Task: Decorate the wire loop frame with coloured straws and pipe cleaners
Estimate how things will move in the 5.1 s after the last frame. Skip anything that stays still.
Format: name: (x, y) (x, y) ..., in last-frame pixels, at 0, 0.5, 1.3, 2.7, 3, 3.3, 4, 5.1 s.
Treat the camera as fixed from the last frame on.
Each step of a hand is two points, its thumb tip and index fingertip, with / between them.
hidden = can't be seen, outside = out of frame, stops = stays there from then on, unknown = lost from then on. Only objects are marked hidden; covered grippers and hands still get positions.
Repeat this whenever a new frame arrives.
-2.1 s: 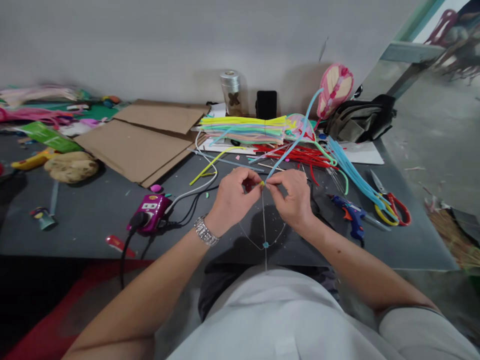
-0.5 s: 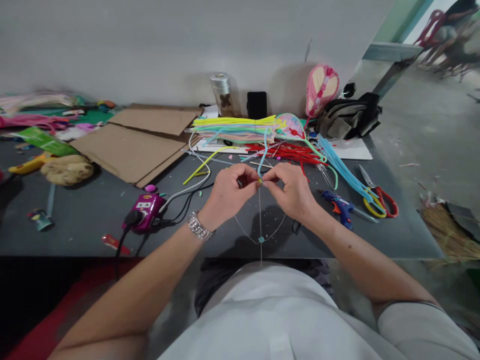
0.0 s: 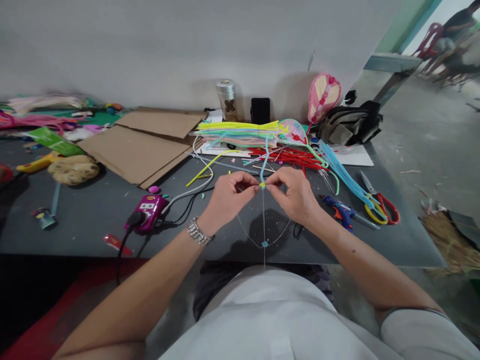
wire loop frame: (263, 217) (260, 217) (257, 219) (262, 188) (254, 208) (254, 207) (257, 198) (258, 193)
light blue pipe cleaner: (267, 155) (244, 167) (234, 169) (244, 129) (235, 165) (213, 185) (172, 179) (280, 283)
left hand: (261, 187)/(258, 187) (259, 188)/(255, 190) (255, 191)/(254, 191) (248, 209)/(245, 213) (246, 232)/(241, 241) (244, 237)/(239, 242) (247, 231)/(243, 239) (251, 225)/(250, 235)
right hand: (268, 185)/(267, 189) (266, 186)/(266, 190) (264, 189)/(263, 193) (260, 212)/(255, 214) (252, 236)/(248, 239) (246, 231)/(244, 232) (245, 223)/(248, 226) (256, 241)/(250, 245)

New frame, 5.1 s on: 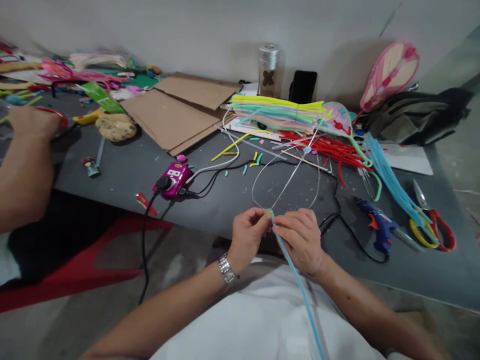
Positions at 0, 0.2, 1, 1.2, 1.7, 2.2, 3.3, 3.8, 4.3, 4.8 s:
wire loop frame: (288, 181) (288, 180) (292, 196) (292, 196) (283, 181) (281, 169) (279, 161) (283, 162) (287, 166) (289, 167)
light blue pipe cleaner: (300, 284) (303, 284) (299, 292) (295, 292) (259, 250) (256, 240) (237, 255) (241, 255) stops
blue hot glue gun: (379, 221) (379, 221) (379, 221) (379, 221) (379, 221) (379, 221) hidden (315, 219) (298, 212) (294, 212)
left hand: (275, 214)/(271, 223) (277, 214)/(273, 224) (276, 214)/(274, 221) (277, 213)/(274, 220) (269, 209)/(266, 209) (270, 195)/(268, 194) (265, 188)/(262, 188) (264, 190)/(262, 189) stops
right hand: (278, 232)/(272, 234) (280, 232)/(273, 235) (279, 228)/(274, 227) (279, 227)/(274, 229) (329, 227)/(322, 221) (427, 235)/(432, 231) unknown

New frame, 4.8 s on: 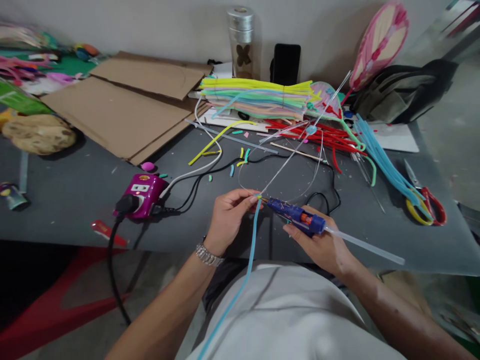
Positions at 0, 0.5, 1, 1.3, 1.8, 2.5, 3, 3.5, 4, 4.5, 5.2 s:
wire loop frame: (286, 163) (286, 164) (286, 163) (286, 163) (284, 159) (268, 156) (286, 163) (298, 163) (293, 170) (289, 164) (287, 164)
light blue pipe cleaner: (247, 276) (247, 276) (246, 276) (246, 276) (245, 276) (237, 265) (255, 286) (388, 205) (337, 123) (317, 113) (316, 113)
blue hot glue gun: (300, 217) (298, 218) (298, 219) (298, 220) (382, 201) (384, 218) (376, 225) stops
left hand: (260, 196)/(260, 195) (259, 197)/(260, 195) (259, 197)/(259, 195) (259, 197)/(259, 195) (258, 195)/(255, 193) (262, 196)/(255, 193) (277, 203)/(272, 201) (281, 200)/(279, 199) (281, 201)/(276, 198) (274, 201)/(269, 197) (265, 196)/(247, 191)
right hand: (285, 224)/(297, 230) (284, 225)/(299, 233) (286, 227)/(298, 233) (285, 227)/(298, 232) (364, 209)/(351, 215) (388, 239)/(389, 239) (274, 221)/(268, 220) (282, 199)/(280, 207) (280, 193)/(281, 197) (270, 190)/(271, 189) (264, 189)/(265, 188)

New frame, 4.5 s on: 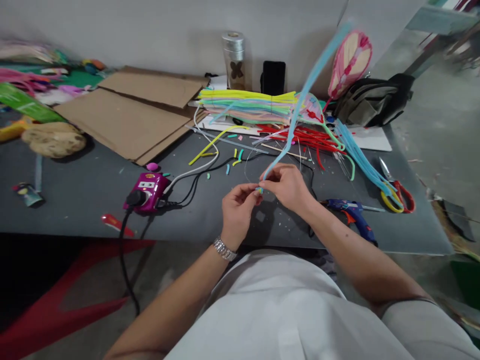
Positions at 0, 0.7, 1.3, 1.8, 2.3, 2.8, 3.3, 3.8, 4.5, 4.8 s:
wire loop frame: (275, 160) (273, 160) (278, 158) (277, 160) (279, 159) (269, 160) (263, 165) (258, 170) (266, 172) (262, 171)
light blue pipe cleaner: (295, 118) (294, 118) (275, 118) (266, 120) (269, 122) (243, 119) (243, 128) (244, 137) (250, 148) (251, 139)
red and yellow handled scissors: (394, 191) (394, 191) (394, 191) (394, 191) (394, 191) (394, 191) (389, 189) (421, 207) (408, 231) (307, 217)
left hand: (262, 191)/(259, 188) (255, 187)/(240, 184) (260, 193)/(256, 195) (259, 197)/(257, 200) (259, 195)/(256, 198) (262, 193)/(258, 195) unknown
right hand: (260, 183)/(261, 182) (254, 182)/(255, 181) (258, 183)/(258, 183) (258, 186)/(256, 185) (258, 184)/(258, 185) (274, 178)/(276, 177) (407, 206)/(401, 200) (434, 215)/(436, 212) (393, 237)/(403, 232) (309, 226)/(315, 217)

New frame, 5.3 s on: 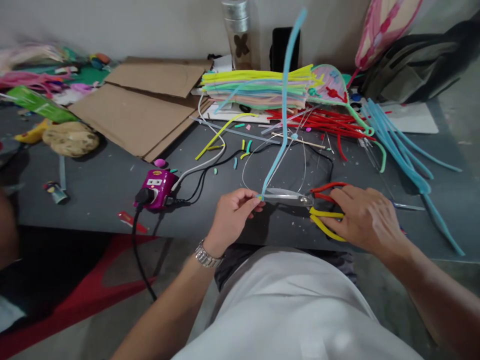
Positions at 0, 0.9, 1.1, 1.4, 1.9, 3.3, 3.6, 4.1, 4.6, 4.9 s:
wire loop frame: (280, 166) (284, 171) (284, 171) (281, 170) (277, 169) (256, 179) (296, 103) (321, 87) (301, 101) (293, 126)
light blue pipe cleaner: (285, 125) (275, 128) (275, 127) (262, 127) (265, 124) (286, 194) stops
red and yellow handled scissors: (313, 203) (314, 203) (314, 203) (313, 202) (310, 207) (324, 202) stops
left hand: (262, 198)/(262, 202) (265, 197)/(262, 202) (265, 197)/(263, 202) (264, 196)/(262, 202) (261, 194)/(261, 199) (262, 211)/(263, 214) (263, 129)/(256, 111) (335, 67)/(324, 88) (299, 84)/(301, 91) (284, 101)/(274, 108)
right hand: (317, 213)/(333, 205) (322, 212)/(340, 208) (321, 212)/(340, 208) (321, 213)/(339, 209) (317, 218)/(333, 213) (266, 209)/(262, 212) (358, 93)/(349, 103) (328, 82)/(334, 70) (339, 55)/(341, 60) (341, 147)/(343, 155)

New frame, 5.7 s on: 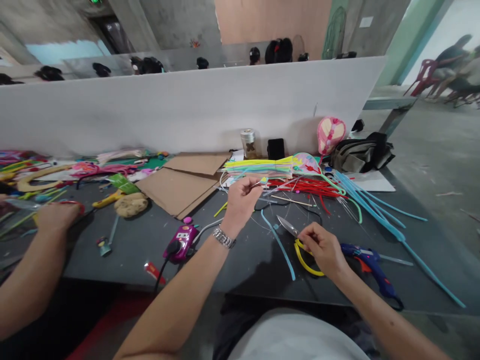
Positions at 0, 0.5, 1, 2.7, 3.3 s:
wire loop frame: (266, 200) (269, 205) (269, 205) (276, 205) (279, 215)
light blue pipe cleaner: (278, 240) (278, 240) (278, 240) (389, 219) (282, 210)
left hand: (264, 188)/(264, 188) (268, 183)/(264, 189) (266, 184)/(260, 193) (270, 182)/(267, 178) (268, 193)/(270, 191)
right hand: (299, 235)/(302, 241) (303, 237)/(309, 244) (297, 241)/(301, 250) (437, 202)/(409, 199) (281, 210)/(277, 212)

